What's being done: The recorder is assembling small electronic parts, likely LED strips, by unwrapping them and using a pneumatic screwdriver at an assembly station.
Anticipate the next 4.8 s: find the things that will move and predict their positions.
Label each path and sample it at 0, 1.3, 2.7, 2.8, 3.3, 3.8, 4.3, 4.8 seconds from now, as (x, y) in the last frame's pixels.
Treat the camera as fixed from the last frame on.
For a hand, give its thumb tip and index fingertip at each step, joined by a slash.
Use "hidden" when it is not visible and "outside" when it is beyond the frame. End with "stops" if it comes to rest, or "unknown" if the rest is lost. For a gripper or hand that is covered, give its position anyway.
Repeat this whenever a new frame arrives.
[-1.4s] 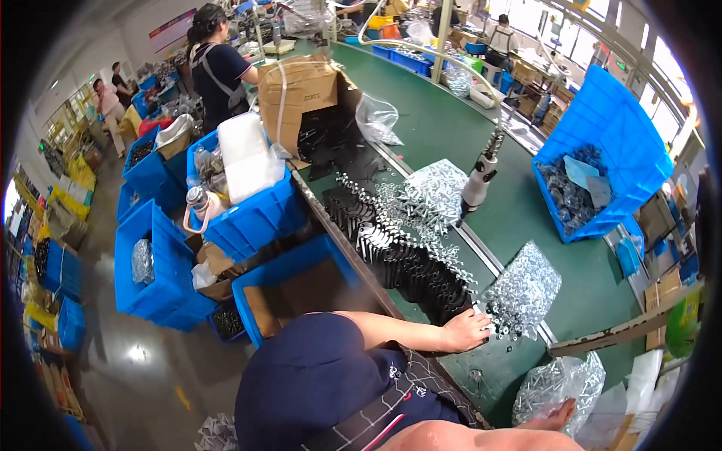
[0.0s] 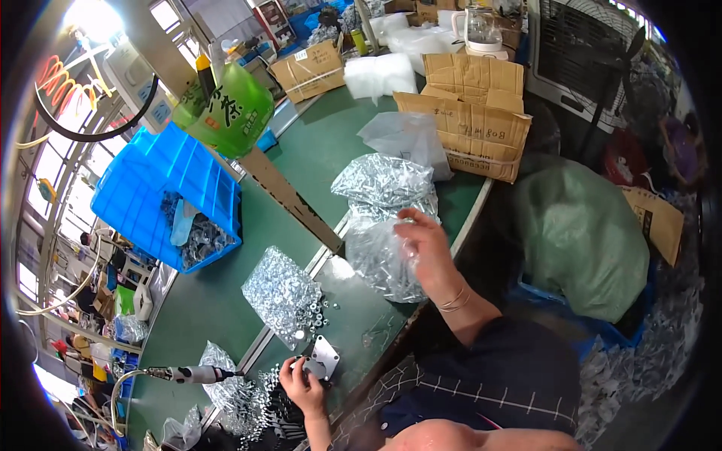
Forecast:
partly filled clear bag of bolts: (386, 258) (462, 183) stops
full clear bag of long bolts: (389, 211) (387, 222) (421, 221) (410, 222) (419, 217) (417, 219) (401, 220) (363, 240)
left hand: (310, 372)/(302, 361) (330, 364)/(334, 356) (405, 214)/(409, 201) (396, 189)/(397, 173) (396, 195)/(393, 176) (394, 193)/(392, 174) (388, 224)/(379, 199) (358, 246)/(350, 248)
right hand: (397, 231)/(397, 221) (390, 224)/(387, 221) (441, 210)/(441, 222) (438, 217)/(439, 229) (437, 224)/(450, 225) (430, 218)/(441, 230) (386, 179)/(396, 192) (363, 208)/(365, 198)

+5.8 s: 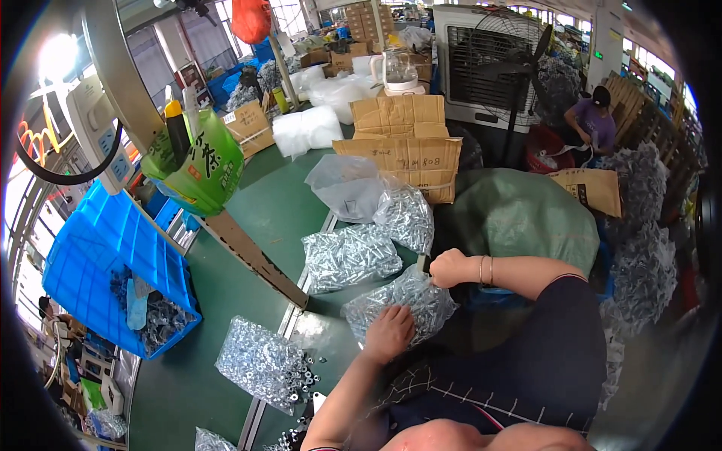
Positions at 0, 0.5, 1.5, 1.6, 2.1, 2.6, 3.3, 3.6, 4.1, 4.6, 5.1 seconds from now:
full clear bag of long bolts: (400, 307) (395, 307) (399, 313) (399, 313) (399, 315) (395, 313) (355, 243) (345, 273) (353, 261) (342, 284) (328, 283)
left hand: (414, 323)/(413, 317) (408, 325)/(402, 319) (420, 311)/(435, 290) (421, 310)/(436, 290) (433, 300)/(424, 284) (396, 328)/(391, 328) (430, 236)/(425, 236) (316, 270)/(325, 274) (349, 282)/(350, 289) (371, 335)/(343, 324) (374, 317)/(358, 294)
right hand: (434, 282)/(442, 276) (433, 279)/(439, 276) (436, 277)/(439, 278) (437, 278)/(441, 278) (435, 277)/(440, 277) (439, 268)/(446, 269) (313, 183)/(313, 187) (300, 268)/(291, 270) (358, 226)/(366, 219) (337, 244)/(343, 230) (318, 253)/(318, 240)

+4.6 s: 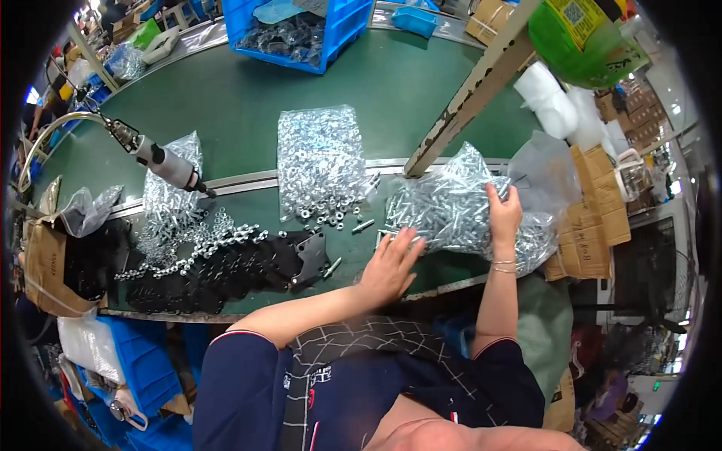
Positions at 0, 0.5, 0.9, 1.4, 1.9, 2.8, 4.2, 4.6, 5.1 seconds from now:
full clear bag of long bolts: (449, 207) (448, 195) (450, 191) (442, 202) stops
black triangular metal plate: (311, 253) (311, 253) (311, 253) (309, 258) (313, 253) (296, 263) (309, 296) (303, 301) (311, 299)
long silver bolt: hidden hidden hidden hidden hidden (368, 260) (324, 289) stops
left hand: (417, 265)/(421, 233) (428, 255)/(450, 230) (437, 247)/(456, 220) (295, 276)/(286, 264) (315, 269)/(290, 241) (274, 259)/(281, 258) (294, 279)/(311, 277) (293, 281)/(312, 281) (303, 285)/(319, 282)
right hand: (488, 187)/(501, 187) (473, 171)/(485, 165) (504, 153)/(507, 154) (386, 253)/(385, 247) (354, 244)/(366, 241) (377, 259)/(379, 254) (328, 292)/(327, 285) (323, 294)/(319, 300) (330, 287)/(325, 296)

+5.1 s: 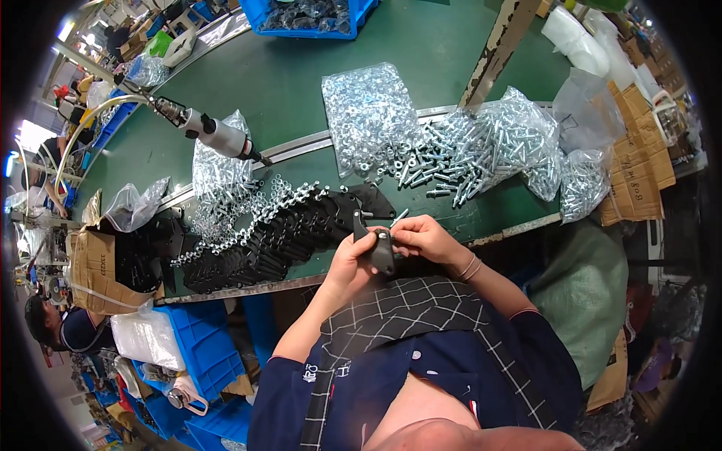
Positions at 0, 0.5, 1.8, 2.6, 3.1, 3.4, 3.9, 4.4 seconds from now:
black triangular metal plate: (377, 247) (383, 247) (378, 250) (376, 255) (375, 228) (364, 245) (381, 230) (377, 222)
long silver bolt: (386, 236) (394, 237) (388, 234) (384, 245) (384, 216) (373, 234) (391, 221) (386, 213)
long silver bolt: (400, 216) (400, 216) (400, 216) (400, 216) (399, 217) (410, 202) (409, 199) (408, 196)
small silver nut: hidden hidden hidden hidden hidden hidden (376, 177) (385, 213)
left hand: (369, 232)/(384, 229) (380, 234)/(391, 226) (363, 230)/(383, 227) (364, 240)/(384, 235) (366, 218)/(373, 215) (361, 233)/(366, 230) (379, 219)/(381, 216) (379, 213)/(382, 211)
right hand: (395, 233)/(391, 243) (401, 238)/(397, 236) (397, 236)/(394, 225) (396, 247)/(393, 238) (409, 217)/(408, 210) (421, 206)/(422, 201) (384, 178)/(383, 173) (395, 219)/(394, 213)

